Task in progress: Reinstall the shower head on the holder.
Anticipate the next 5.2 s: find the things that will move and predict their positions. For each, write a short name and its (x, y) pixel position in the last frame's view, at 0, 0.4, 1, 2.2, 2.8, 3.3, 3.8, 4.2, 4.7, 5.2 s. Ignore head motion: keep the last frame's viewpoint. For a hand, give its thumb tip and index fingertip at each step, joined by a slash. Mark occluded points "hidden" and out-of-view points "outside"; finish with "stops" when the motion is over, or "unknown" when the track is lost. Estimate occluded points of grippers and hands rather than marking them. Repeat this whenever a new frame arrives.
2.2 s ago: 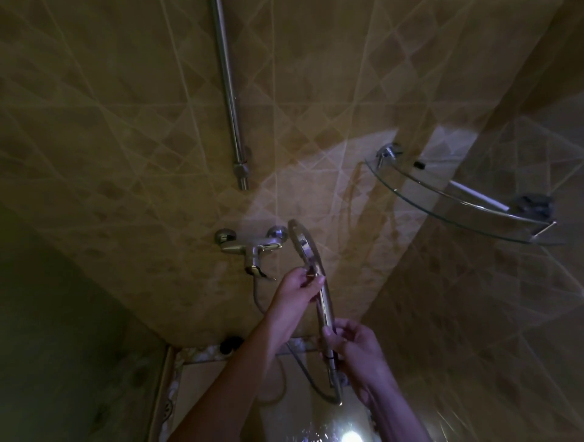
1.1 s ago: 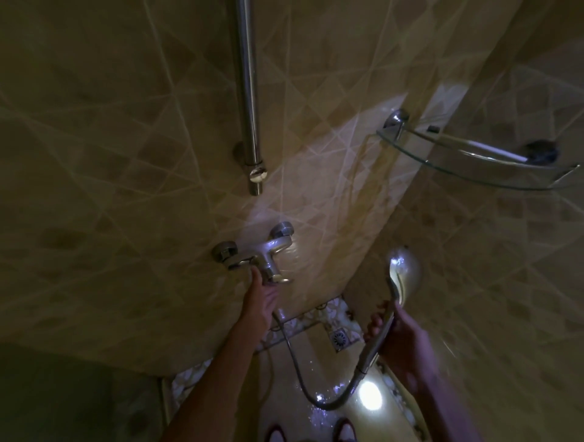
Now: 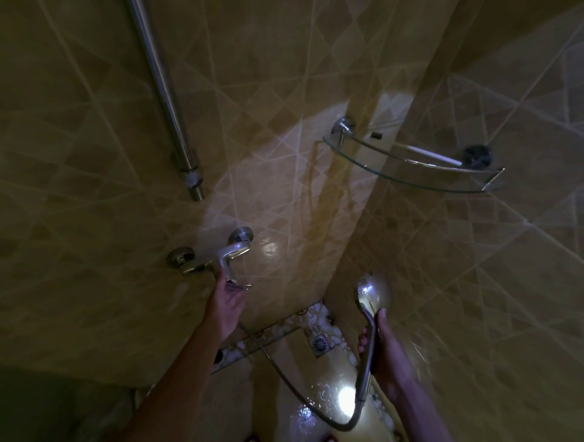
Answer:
chrome handheld shower head: (371, 317) (370, 321) (375, 332) (383, 336) (381, 337) stops
flexible metal shower hose: (294, 390) (289, 390) (298, 394) (299, 400) stops
right hand: (380, 310)/(357, 320) (379, 316)/(358, 328) (383, 327)/(361, 338) (391, 331)/(368, 343) (390, 331)/(366, 344) (391, 331)/(368, 343) (389, 330)/(366, 342) (389, 328)/(367, 344) (387, 329)/(364, 341) (387, 331)/(365, 347)

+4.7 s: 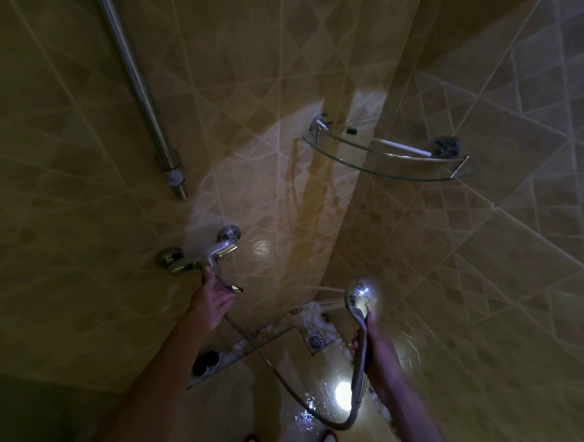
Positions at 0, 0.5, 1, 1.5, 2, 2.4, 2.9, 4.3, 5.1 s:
chrome handheld shower head: (360, 322) (361, 323) (361, 322) (360, 322) (362, 324) (363, 324) (361, 325) (359, 316) (360, 260)
left hand: (210, 266)/(226, 285) (212, 267)/(229, 285) (215, 267)/(229, 285) (217, 267)/(229, 284) (217, 268)/(226, 285) (220, 267)/(227, 285) (216, 269)/(223, 286) (218, 273)/(230, 281) (304, 307)/(307, 302)
right hand: (368, 314)/(348, 328) (369, 315)/(350, 333) (368, 314)/(348, 327) (369, 315)/(349, 329) (369, 317)/(349, 330) (371, 317)/(351, 333) (369, 317)/(349, 334) (366, 308)/(346, 325) (349, 267)/(350, 276)

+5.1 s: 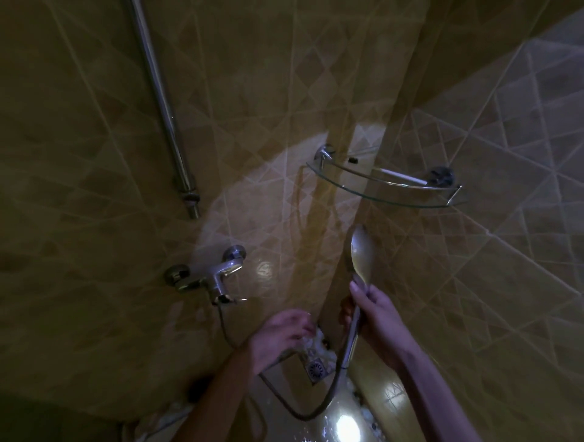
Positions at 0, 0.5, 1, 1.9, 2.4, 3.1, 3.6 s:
chrome handheld shower head: (360, 281) (345, 218) (314, 116) outside outside hidden hidden
flexible metal shower hose: (290, 410) (304, 353) (261, 268) (316, 67) (218, 25) (195, 7) (199, 37)
left hand: (306, 326)/(309, 321) (334, 289)/(333, 290) (297, 202)/(303, 192) outside outside outside outside
right hand: (350, 287)/(351, 296) (330, 224)/(331, 233) (295, 137)/(294, 148) outside outside unknown

